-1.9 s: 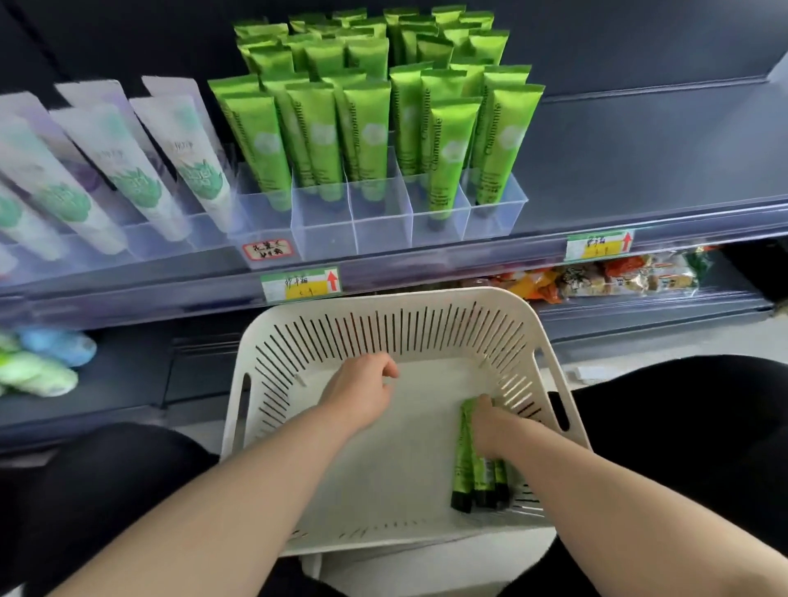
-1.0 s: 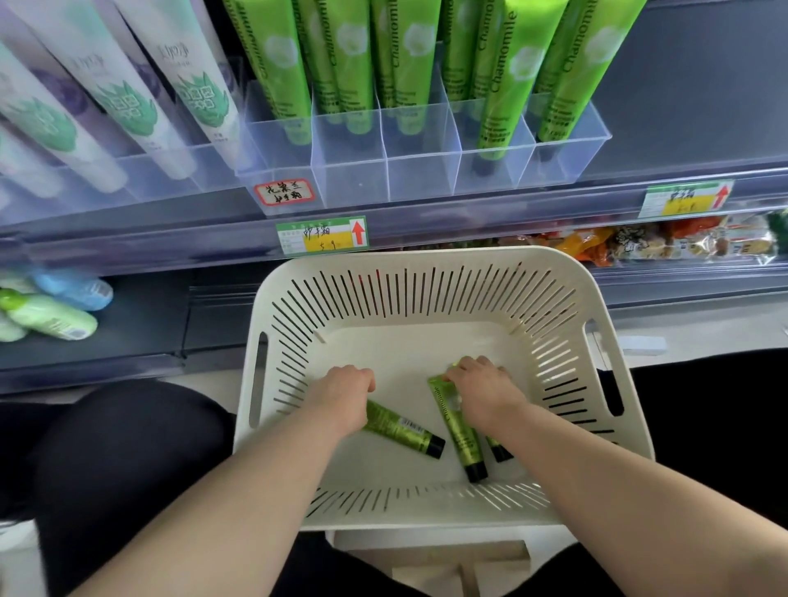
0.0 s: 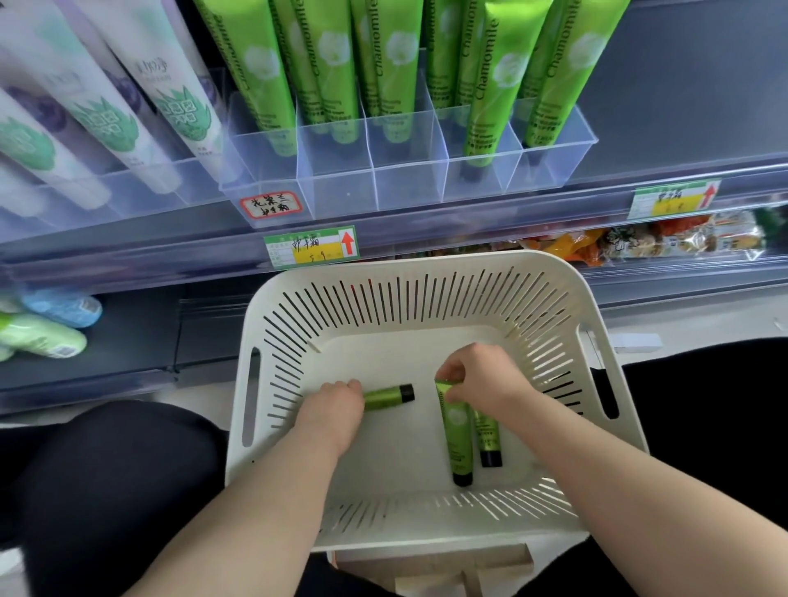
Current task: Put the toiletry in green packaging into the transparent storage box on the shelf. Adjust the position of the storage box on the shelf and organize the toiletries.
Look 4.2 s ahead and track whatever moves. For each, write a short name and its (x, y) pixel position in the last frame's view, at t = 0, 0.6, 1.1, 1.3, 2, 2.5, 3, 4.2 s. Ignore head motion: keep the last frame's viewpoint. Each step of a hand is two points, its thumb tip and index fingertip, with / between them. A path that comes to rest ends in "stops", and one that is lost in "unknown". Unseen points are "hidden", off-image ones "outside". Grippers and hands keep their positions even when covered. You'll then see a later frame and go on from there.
green tube with black cap: (377, 399) (377, 339) (289, 53) (286, 36) (332, 115) (327, 103) (317, 100) (317, 100)
green tube with black cap: (456, 431) (455, 338) (431, 53) (394, 69) (397, 106) (403, 110) (413, 112) (413, 112)
green tube with black cap: (488, 433) (488, 433) (488, 433) (488, 433) (488, 433) (488, 433) (488, 433) (440, 386)
left hand: (335, 407)/(348, 391) (372, 304)/(377, 291) outside outside (295, 9)/outside outside (388, 264)/(395, 247) (389, 350)/(387, 332)
right hand: (446, 395)/(440, 371) (457, 304)/(438, 296) outside outside (418, 16)/outside (437, 46)/outside (474, 293)/(445, 267) (433, 370)/(441, 363)

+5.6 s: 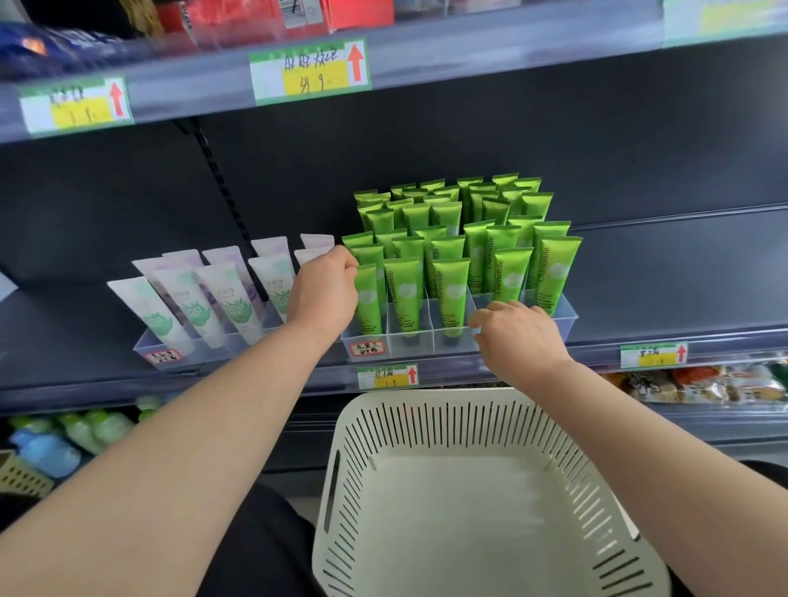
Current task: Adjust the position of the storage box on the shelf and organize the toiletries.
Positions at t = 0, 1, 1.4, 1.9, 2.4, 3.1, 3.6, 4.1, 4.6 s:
green tube with black cap: (554, 275) (566, 270) (576, 267) (598, 259) stops
green tube with black cap: (510, 277) (510, 277) (510, 277) (510, 277) (510, 277) (510, 277) (510, 277) (513, 288) (516, 301)
left hand: (347, 262)/(353, 264) (539, 207)/(546, 203) (545, 203)/(553, 203) (562, 213)/(562, 208) (556, 220)/(553, 226) (531, 203)/(545, 202) (521, 191)/(526, 186) (495, 201)/(502, 194) (503, 227)/(506, 225)
right hand: (486, 330)/(473, 320) (579, 247)/(577, 229) (580, 246)/(565, 242) (599, 227)/(580, 223) (619, 255)/(581, 231) (612, 243)/(590, 224) (579, 218)/(568, 205) (510, 251)/(507, 252) (539, 236)/(520, 236)

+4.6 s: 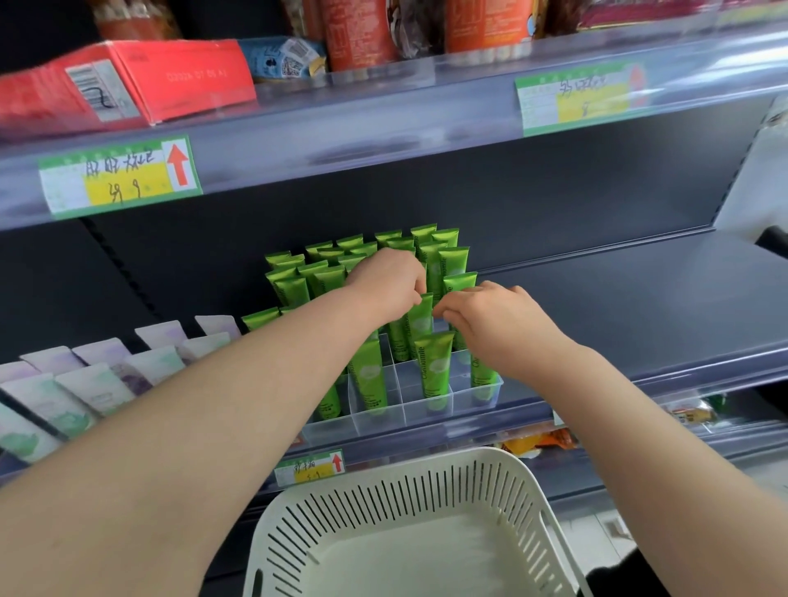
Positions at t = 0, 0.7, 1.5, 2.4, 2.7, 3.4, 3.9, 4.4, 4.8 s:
green tube with black cap: (329, 402) (329, 402) (329, 402) (329, 402) (329, 402) (329, 402) (329, 402) (319, 381) (329, 389)
left hand: (417, 293)/(422, 288) (377, 287)/(388, 289) (361, 278)/(365, 270) (358, 310)/(363, 305) (371, 304)/(371, 300) (362, 285)/(367, 278) (340, 282)/(343, 272) (270, 296)/(292, 286) (309, 308)/(319, 296)
right hand: (449, 307)/(432, 305) (462, 301)/(437, 291) (393, 316)/(379, 312) (403, 319)/(382, 321) (418, 319)/(390, 309) (409, 299)/(402, 307) (363, 306)/(356, 306) (317, 346)/(320, 354) (314, 338)/(321, 345)

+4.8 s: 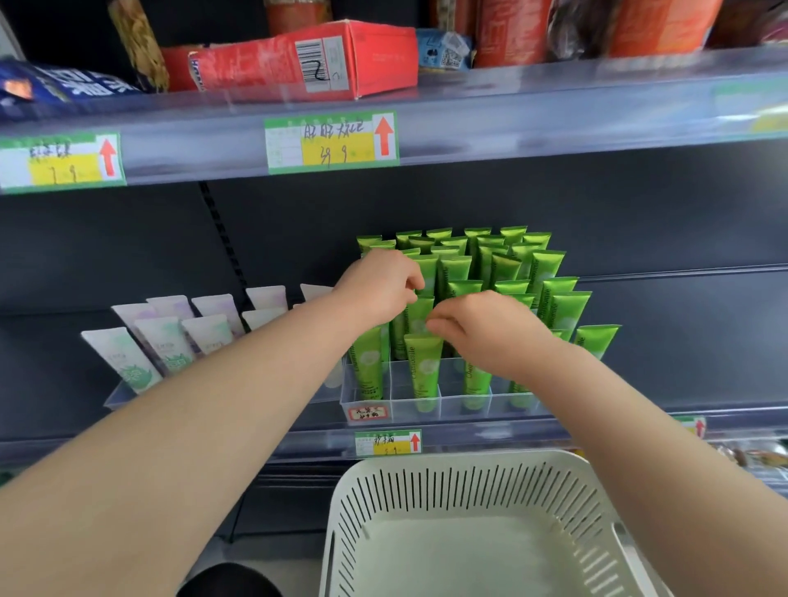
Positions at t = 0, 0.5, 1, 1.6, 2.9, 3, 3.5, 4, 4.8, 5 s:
left hand: (413, 290)/(421, 280) (413, 293)/(417, 295) (401, 278)/(413, 273) (396, 275)/(401, 264) (368, 297)/(375, 297) (373, 298)/(376, 302) (361, 281)/(375, 277) (372, 267)/(382, 263) (342, 372)/(351, 343) (344, 401)/(341, 374)
right hand: (428, 317)/(427, 326) (466, 304)/(453, 305) (474, 305)/(454, 300) (437, 293)/(420, 295) (431, 315)/(414, 315) (431, 314)/(415, 314) (443, 303)/(431, 305) (455, 300)/(436, 291) (522, 434)/(505, 390) (509, 435)/(509, 383)

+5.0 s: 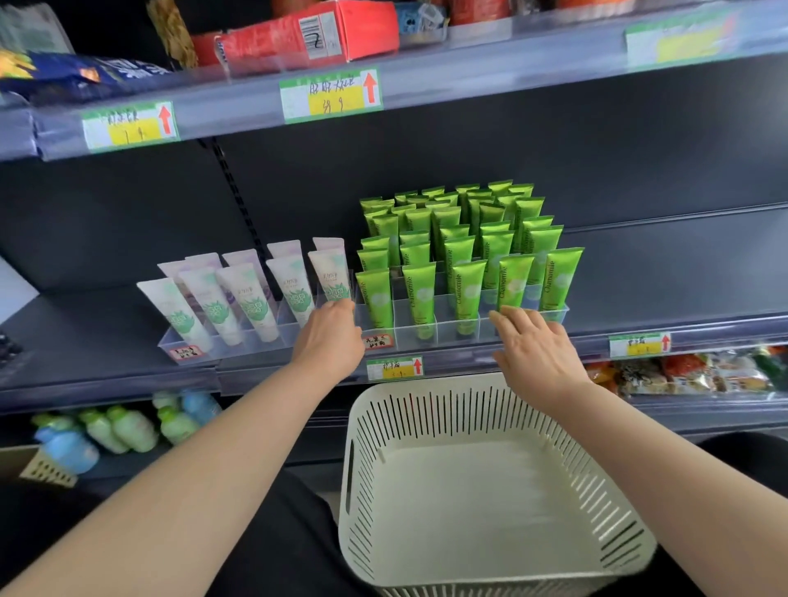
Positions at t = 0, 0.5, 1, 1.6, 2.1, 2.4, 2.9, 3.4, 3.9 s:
clear storage box of green tubes: (458, 322) (458, 323) (458, 323) (460, 322) (483, 319) (509, 317) (552, 310) (601, 300) (629, 294)
left hand: (354, 325)/(351, 306) (358, 342)/(357, 340) (371, 357)/(363, 325) (377, 366)/(378, 332) (397, 364)/(403, 331) (425, 359)/(433, 329) (468, 352)/(479, 322) (522, 342)/(529, 312) (564, 337)/(566, 307)
right hand: (493, 346)/(493, 305) (484, 349)/(487, 312) (487, 356)/(490, 317) (487, 355)/(491, 319) (512, 350)/(518, 318) (535, 342)/(549, 316) (582, 331)/(597, 313) (616, 319)/(635, 307) (633, 316)/(657, 303)

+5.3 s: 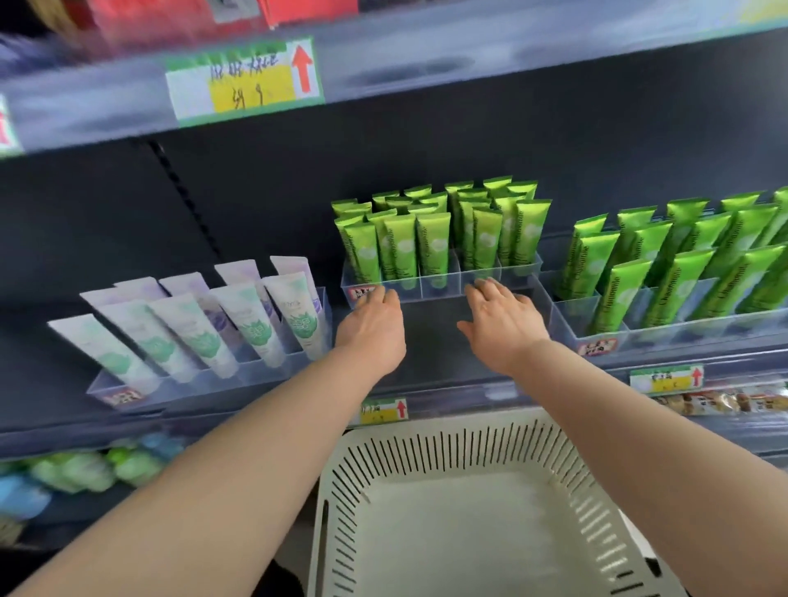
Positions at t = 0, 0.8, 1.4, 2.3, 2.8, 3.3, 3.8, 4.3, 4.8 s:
clear storage box of green tubes: (441, 278) (436, 278) (435, 278) (424, 289) (430, 310) (432, 328) (436, 359) (439, 366) (481, 372)
left hand: (386, 332)/(389, 291) (389, 317)/(391, 272) (378, 317)/(388, 274) (367, 328)/(374, 293) (418, 347)/(384, 300) (422, 371)/(390, 317) (431, 412)/(394, 344) (431, 428)/(392, 354) (504, 349)/(483, 318)
right hand: (459, 317)/(469, 281) (453, 302)/(466, 262) (450, 301)/(461, 263) (440, 307)/(445, 280) (435, 330)/(452, 297) (438, 347)/(459, 316) (444, 377)/(464, 343) (445, 388)/(464, 349) (554, 325)/(549, 302)

